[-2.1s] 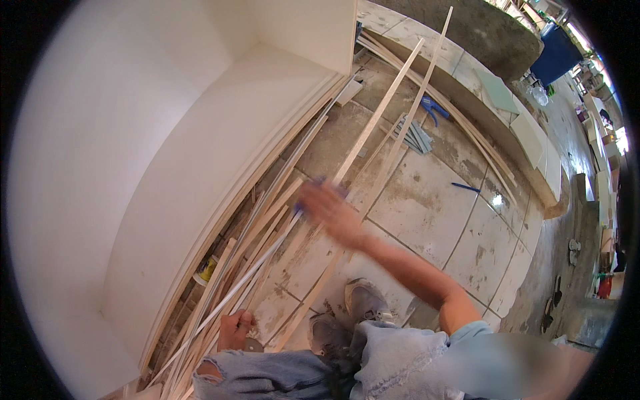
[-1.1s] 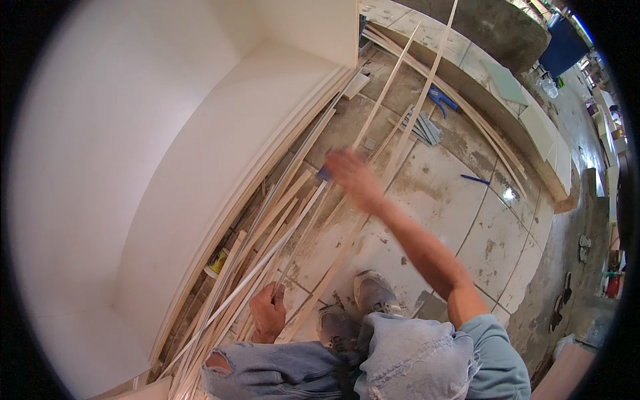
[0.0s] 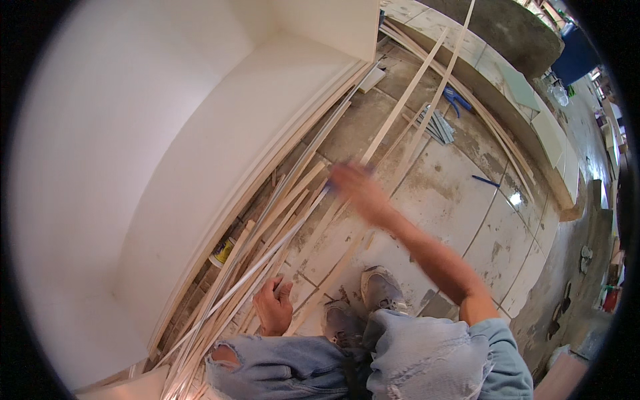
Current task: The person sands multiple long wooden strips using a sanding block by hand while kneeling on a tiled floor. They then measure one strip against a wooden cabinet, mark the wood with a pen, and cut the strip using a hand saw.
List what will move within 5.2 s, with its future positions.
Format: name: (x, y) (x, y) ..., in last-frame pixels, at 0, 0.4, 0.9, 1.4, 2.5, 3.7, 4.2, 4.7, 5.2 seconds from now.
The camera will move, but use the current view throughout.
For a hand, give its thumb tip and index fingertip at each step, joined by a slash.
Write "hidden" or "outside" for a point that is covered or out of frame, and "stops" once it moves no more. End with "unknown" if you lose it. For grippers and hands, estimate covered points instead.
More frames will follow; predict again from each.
blue sanding block: (348, 177) (366, 146) (355, 154) (327, 182) (296, 252) (338, 193) (379, 130) (360, 164) (322, 208)
long thin wooden strip: (366, 159) (348, 185) (335, 194) (348, 163) (340, 191) (364, 170) (357, 177) (343, 198) (347, 181)
left hand: (290, 284)/(282, 282) (287, 284)/(280, 282) (284, 283)/(275, 282) (277, 281)/(269, 280) (286, 282)/(280, 283) (279, 312)/(271, 312) (278, 310)/(272, 312) (278, 313)/(274, 318) (274, 316)/(273, 323)
right hand: (346, 196)/(331, 177) (356, 173)/(346, 154) (349, 178)/(336, 158) (327, 199)/(316, 181) (301, 273)/(281, 262) (340, 210)/(321, 197) (379, 149)/(366, 129) (351, 186)/(336, 168) (328, 223)/(310, 205)

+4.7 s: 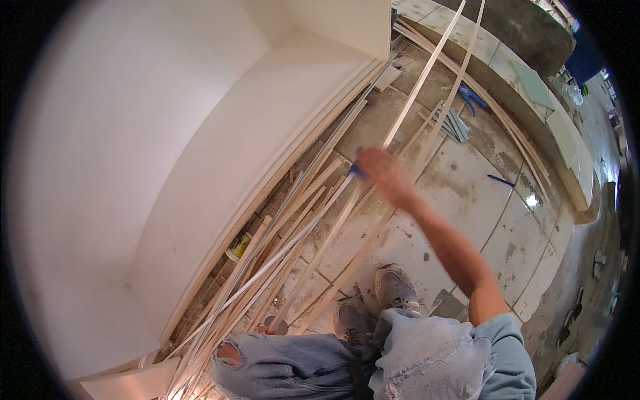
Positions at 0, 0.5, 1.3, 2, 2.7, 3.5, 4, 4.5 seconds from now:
blue sanding block: (370, 163) (333, 207) (357, 163) (321, 241) (387, 133) (333, 211) (347, 183) (344, 197)
long thin wooden strip: (354, 197) (358, 180) (348, 204) (353, 191) (367, 178) (360, 180) (372, 162) (364, 173)
left hand: (288, 309)/(284, 314) (284, 313)/(283, 319) (281, 312)/(284, 320) (273, 310)/(278, 330) (273, 309)/(275, 329) (285, 290)/(287, 313) (300, 273)/(304, 296) (306, 265)/(309, 276)
right hand: (361, 185)/(347, 167) (339, 221)/(321, 204) (359, 186)/(346, 164) (336, 238)/(316, 225) (386, 149)/(374, 132) (341, 221)/(323, 205) (349, 204)/(338, 182) (357, 216)/(333, 196)

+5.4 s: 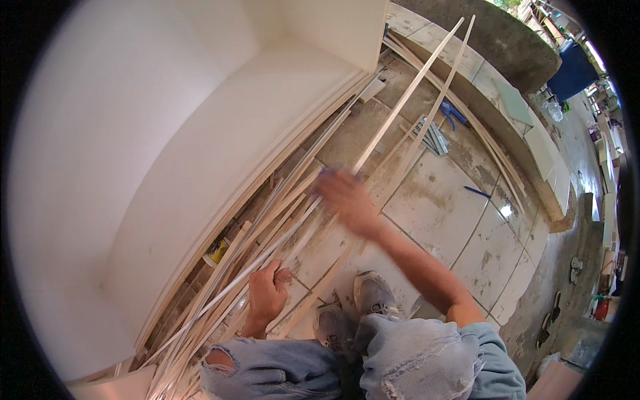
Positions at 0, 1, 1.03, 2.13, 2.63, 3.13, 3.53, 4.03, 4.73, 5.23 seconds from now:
blue sanding block: (333, 185) (321, 199) (309, 222) (302, 255) (327, 211) (395, 132) (313, 253) (299, 270) (336, 224) (323, 242)
long thin wooden strip: (358, 166) (350, 173) (349, 178) (351, 193) (355, 187) (358, 193) (352, 202) (351, 189) (359, 191) (351, 198)
left hand: (290, 270)/(285, 269) (286, 263)/(282, 259) (286, 263)/(283, 259) (269, 301)/(260, 303) (269, 303)/(263, 307) (274, 310)/(268, 315) (279, 307)/(276, 311) (282, 303)/(275, 310) (287, 305)/(286, 317) (294, 291)/(294, 310)
right hand: (339, 204)/(321, 186) (329, 220)/(309, 202) (314, 240)/(293, 224) (320, 257)/(296, 246) (335, 230)/(312, 219) (392, 153)/(380, 134) (326, 259)/(306, 243) (318, 277)/(295, 261) (344, 239)/(329, 217) (335, 254)/(319, 234)

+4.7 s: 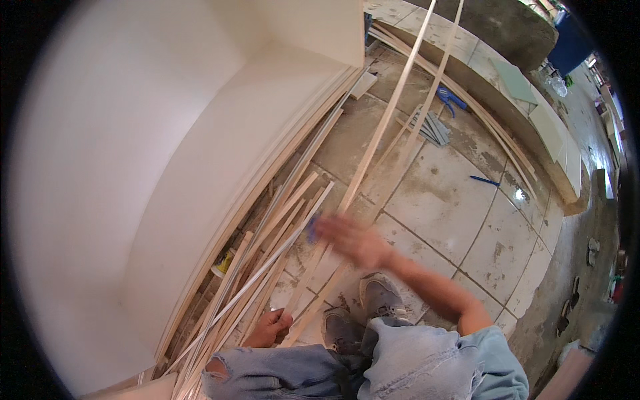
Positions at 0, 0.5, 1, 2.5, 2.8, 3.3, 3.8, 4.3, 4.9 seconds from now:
blue sanding block: (328, 229) (316, 249) (315, 248) (330, 177) (334, 179) (364, 129) (349, 180) (334, 216) (332, 200)
long thin wooden strip: (351, 192) (342, 201) (342, 201) (323, 214) (325, 218) (340, 202) (338, 213) (354, 190) (357, 173)
left hand: (288, 313)/(288, 325) (292, 299)/(294, 318) (296, 293)/(300, 311) (275, 306)/(283, 318) (276, 305)/(285, 319) (282, 304)/(294, 320) (283, 308)/(285, 320) (288, 311)/(289, 321) (289, 312)/(284, 312)
right hand: (338, 243)/(320, 223) (331, 259)/(310, 241) (336, 252)/(311, 237) (337, 193)/(320, 181) (340, 206)/(317, 189) (364, 154)/(350, 134) (352, 202)/(336, 181) (344, 231)/(325, 212) (341, 214)/(324, 199)

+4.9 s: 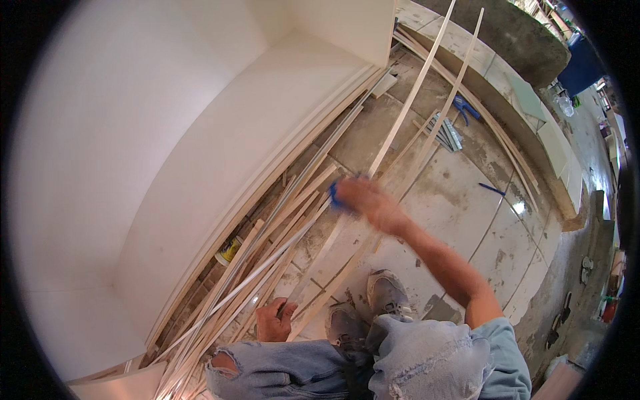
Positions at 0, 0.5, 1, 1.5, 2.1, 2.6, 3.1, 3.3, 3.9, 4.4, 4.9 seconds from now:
blue sanding block: (348, 194) (315, 250) (299, 268) (314, 243) (304, 255) (382, 147) (352, 186) (347, 183) (268, 282) (271, 278) (267, 286)
long thin wooden strip: (373, 170) (358, 205) (348, 204) (353, 203) (351, 202) (360, 194) (331, 225) (325, 229) (299, 248) (301, 247) (290, 253)
left hand: (295, 304)/(290, 304) (293, 303)/(286, 300) (286, 299)/(281, 296) (290, 294)/(286, 293) (293, 291)/(288, 288) (295, 290)/(291, 286) (286, 292)/(281, 284) (281, 295)/(278, 287) (266, 291)/(263, 282) stops
right hand: (356, 208)/(339, 193) (334, 254)/(313, 239) (324, 273)/(296, 257) (327, 261)/(304, 241) (323, 261)/(299, 247) (385, 173)/(371, 150) (358, 208)/(337, 193) (356, 198)/(335, 182) (287, 296)/(257, 285) (297, 287)/(266, 275) (288, 298)/(260, 288)

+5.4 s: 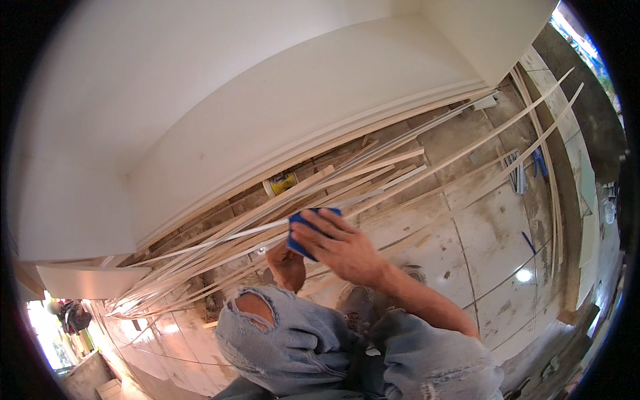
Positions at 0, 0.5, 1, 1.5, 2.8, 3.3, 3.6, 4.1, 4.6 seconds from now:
blue sanding block: (312, 231) (331, 226) (421, 170) (394, 190) (331, 226) (362, 211) (369, 212) (360, 218) (330, 236)
long thin wooden strip: (347, 214) (366, 209) (351, 217) (348, 215) (367, 206) (330, 227) (334, 225) (326, 226) (351, 211)
left hand: (300, 240)/(302, 231) (305, 242)/(306, 232) (305, 240)/(307, 252) (305, 232)/(303, 257) (298, 235)/(312, 249) (301, 234)/(315, 248) (300, 232)/(317, 243) (303, 231)/(314, 247) (305, 235)/(309, 250)
right hand: (329, 250)/(305, 230) (354, 238)/(329, 221) (413, 196)/(406, 168) (381, 224)/(368, 194) (340, 246)/(321, 222) (349, 246)/(337, 216) (350, 247)/(337, 217) (360, 244)/(344, 222) (344, 253)/(325, 230)

